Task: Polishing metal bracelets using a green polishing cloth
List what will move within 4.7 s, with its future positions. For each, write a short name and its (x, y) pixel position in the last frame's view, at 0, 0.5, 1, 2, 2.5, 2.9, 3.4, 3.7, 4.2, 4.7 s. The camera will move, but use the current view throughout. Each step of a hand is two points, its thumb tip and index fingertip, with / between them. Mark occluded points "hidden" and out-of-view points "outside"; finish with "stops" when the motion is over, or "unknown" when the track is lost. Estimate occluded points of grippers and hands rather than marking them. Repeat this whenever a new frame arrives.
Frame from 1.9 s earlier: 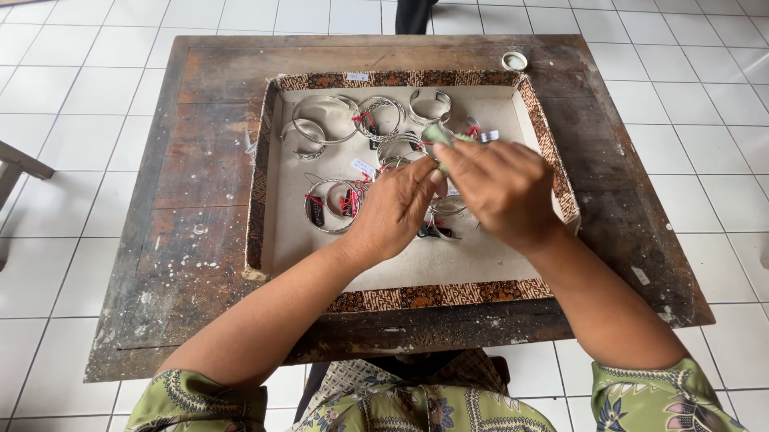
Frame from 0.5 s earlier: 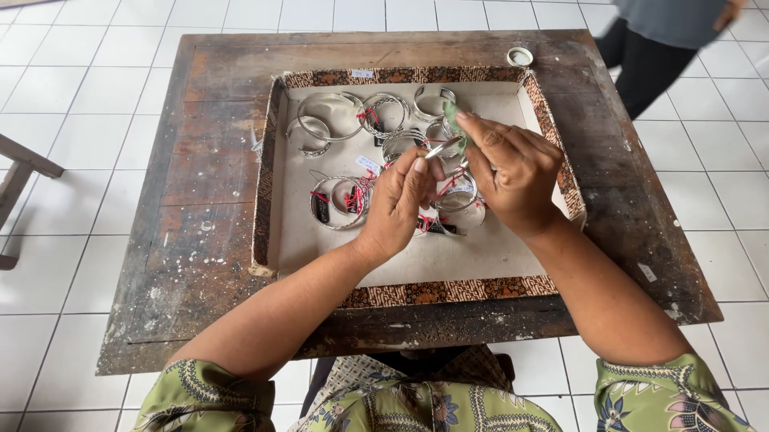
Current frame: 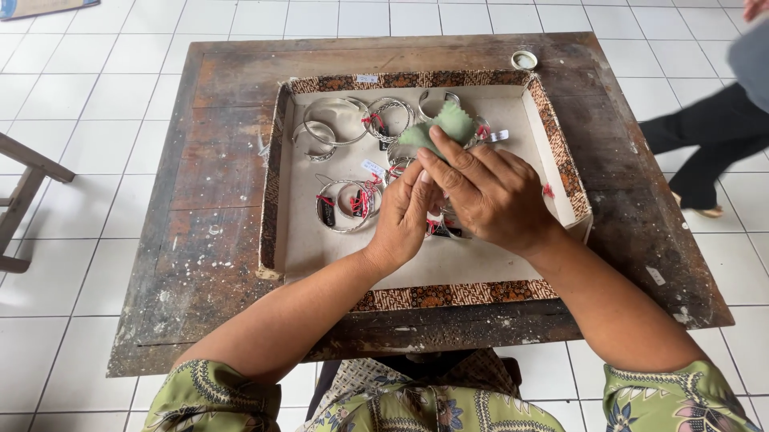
smooth silver bangle: (433, 168) (447, 167) (462, 162) (445, 175) (449, 156) (451, 149) (450, 170) (464, 162) (451, 148) (443, 178)
green polishing cloth: (442, 127) (449, 133) (435, 152) (449, 146) (434, 169) (458, 154) (452, 138) (440, 148) (460, 153) (447, 146)
left hand: (426, 172)/(444, 188) (435, 177)/(447, 196) (447, 201)/(449, 214) (439, 185)/(448, 211) (436, 191)/(452, 210) (431, 168)/(454, 186) (440, 179)/(452, 202) (446, 193)/(456, 208) (432, 176)/(456, 188) (442, 185)/(448, 210)
right hand: (444, 172)/(422, 149) (464, 155)/(450, 140) (450, 156)/(445, 156) (448, 173)/(432, 159) (436, 154)/(428, 152) (453, 142)/(452, 144) (463, 160)/(442, 149) (450, 144)/(445, 136) (455, 141)/(455, 132) (446, 170)/(431, 159)

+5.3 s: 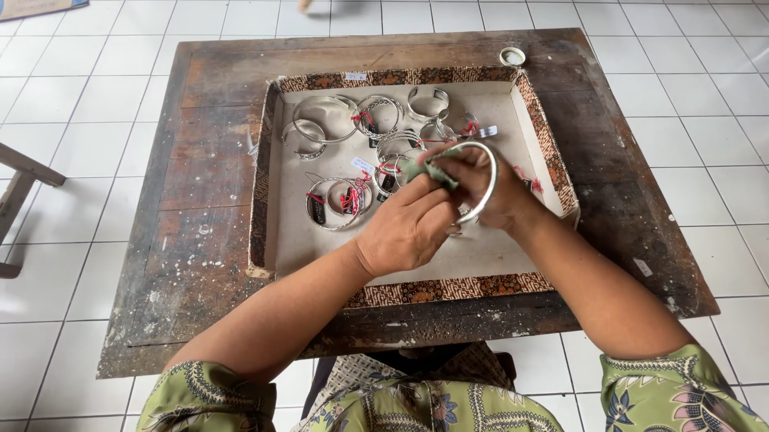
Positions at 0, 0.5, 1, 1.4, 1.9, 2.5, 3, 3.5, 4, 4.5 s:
smooth silver bangle: (466, 181) (427, 137) (411, 148) (410, 151) (444, 141) (444, 156) (433, 166) (453, 169) (458, 172) (444, 155)
green polishing cloth: (430, 170) (458, 141) (433, 171) (432, 181) (464, 126) (438, 149) (439, 134) (449, 145) (436, 152) (449, 144)
left hand: (461, 231)/(448, 223) (394, 147)/(423, 160) (383, 126)/(400, 110) (420, 154)/(412, 132) (420, 160)/(445, 164) (438, 178)/(454, 191) (430, 173)/(444, 196) (450, 201)/(440, 219) (460, 217)/(456, 211) (430, 170)/(442, 195)
right hand: (428, 161)/(417, 153) (456, 136)/(456, 125) (427, 172)/(420, 150) (424, 173)/(419, 157) (462, 126)/(462, 101) (432, 149)/(429, 147) (437, 159)/(425, 149) (452, 146)/(444, 131) (428, 148)/(425, 141) (460, 132)/(451, 122)

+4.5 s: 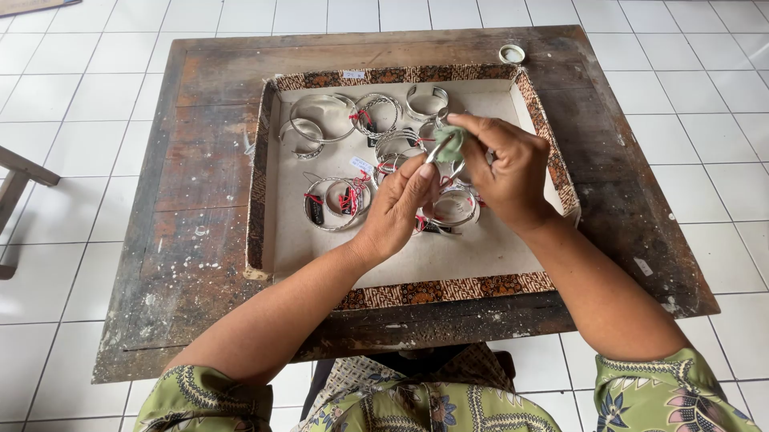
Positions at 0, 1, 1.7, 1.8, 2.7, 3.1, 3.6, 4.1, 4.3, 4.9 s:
smooth silver bangle: (442, 154) (460, 179) (437, 130) (436, 131) (429, 136) (430, 135) (431, 155) (436, 141) (434, 166) (457, 158)
green polishing cloth: (448, 143) (424, 156) (453, 130) (448, 131) (443, 140) (442, 141) (438, 138) (441, 141) (428, 150) (439, 141)
left hand: (428, 169)/(440, 194) (453, 210)/(443, 204) (422, 161)/(449, 167) (433, 166)/(457, 170) (426, 160)/(453, 175) (422, 159)/(440, 185) (411, 151)/(441, 160) (417, 154)/(429, 192) (429, 166)/(437, 203) (449, 193)/(442, 203)
right hand: (459, 131)/(450, 120) (426, 161)/(416, 159) (449, 122)/(448, 122) (436, 127)/(435, 129) (441, 133)/(434, 142) (440, 137)/(439, 142) (455, 135)/(440, 121) (450, 127)/(441, 125) (440, 148)/(426, 139) (439, 132)/(434, 138)

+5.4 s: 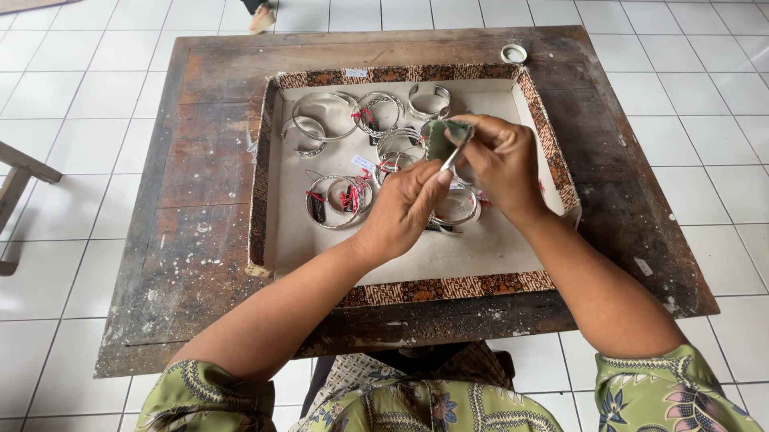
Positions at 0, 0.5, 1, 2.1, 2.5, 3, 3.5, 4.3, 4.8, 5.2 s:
smooth silver bangle: (455, 151) (411, 143) (402, 144) (447, 142) (444, 160) (448, 172) (421, 134) (446, 168) (465, 170) (478, 179)
green polishing cloth: (445, 139) (423, 158) (430, 162) (458, 143) (449, 143) (450, 154) (428, 144) (443, 142) (451, 147) (434, 156)
left hand: (444, 174)/(438, 203) (402, 138)/(400, 126) (410, 146)/(404, 119) (427, 162)/(447, 170) (433, 172)/(450, 189) (448, 199)/(450, 212) (407, 169)/(423, 188) (435, 170)/(449, 201) (461, 205)/(450, 206) (461, 212)/(461, 210)
right hand: (448, 130)/(445, 129) (425, 158)/(417, 146) (424, 160)/(419, 166) (456, 129)/(452, 123) (453, 144)/(443, 129) (450, 146)/(440, 133) (437, 154)/(429, 156) (455, 150)/(440, 135) (462, 146)/(451, 132) (429, 157)/(414, 164)

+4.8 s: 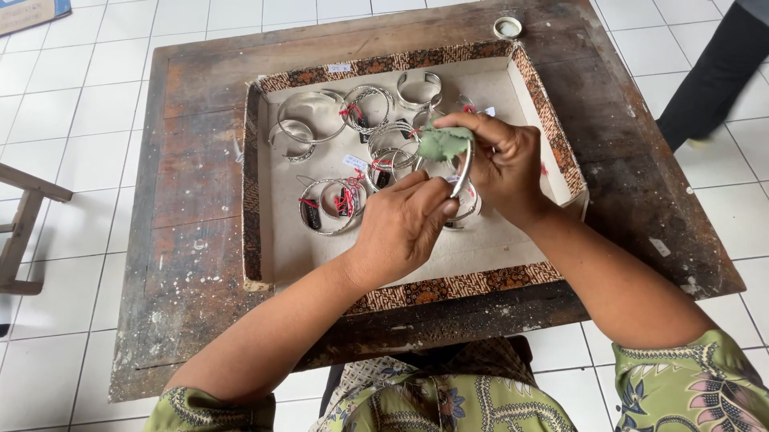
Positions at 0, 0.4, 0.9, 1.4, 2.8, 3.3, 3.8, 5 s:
smooth silver bangle: (458, 168) (472, 178) (446, 159) (449, 146) (439, 157) (440, 128) (436, 155) (447, 149)
green polishing cloth: (442, 143) (426, 152) (446, 134) (431, 139) (442, 129) (448, 125) (429, 135) (442, 120)
left hand: (456, 206)/(445, 207) (456, 216)/(457, 212) (447, 179)/(455, 201) (434, 184)/(445, 194) (433, 175)/(447, 191) (420, 164)/(449, 169) (427, 169)/(442, 193) (438, 177)/(454, 184)
right hand: (454, 141)/(442, 126) (421, 154)/(406, 163) (458, 127)/(441, 112) (430, 126)/(431, 147) (451, 127)/(436, 113) (453, 108)/(443, 116) (446, 131)/(431, 114) (452, 114)/(439, 101)

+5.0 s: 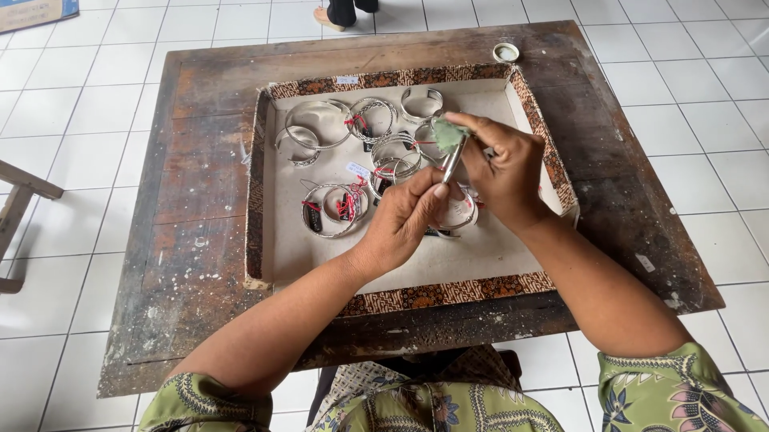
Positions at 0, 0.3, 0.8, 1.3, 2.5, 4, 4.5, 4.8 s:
smooth silver bangle: (452, 162) (443, 177) (466, 173) (437, 153) (458, 176) (442, 166) (435, 153) (435, 148)
green polishing cloth: (448, 134) (441, 143) (429, 156) (432, 152) (421, 165) (442, 147) (433, 149) (430, 147)
left hand: (443, 187)/(457, 195) (435, 181)/(446, 199) (460, 216)/(452, 213) (427, 187)/(442, 198) (458, 222)/(453, 217) (430, 180)/(442, 196) (420, 176)/(446, 176) (422, 175)/(442, 194)
right hand: (459, 129)/(447, 117) (441, 160)/(427, 139) (425, 149)/(418, 159) (428, 157)/(424, 139) (424, 154)/(421, 160) (466, 141)/(448, 122) (430, 143)/(421, 151) (428, 144)/(429, 151)

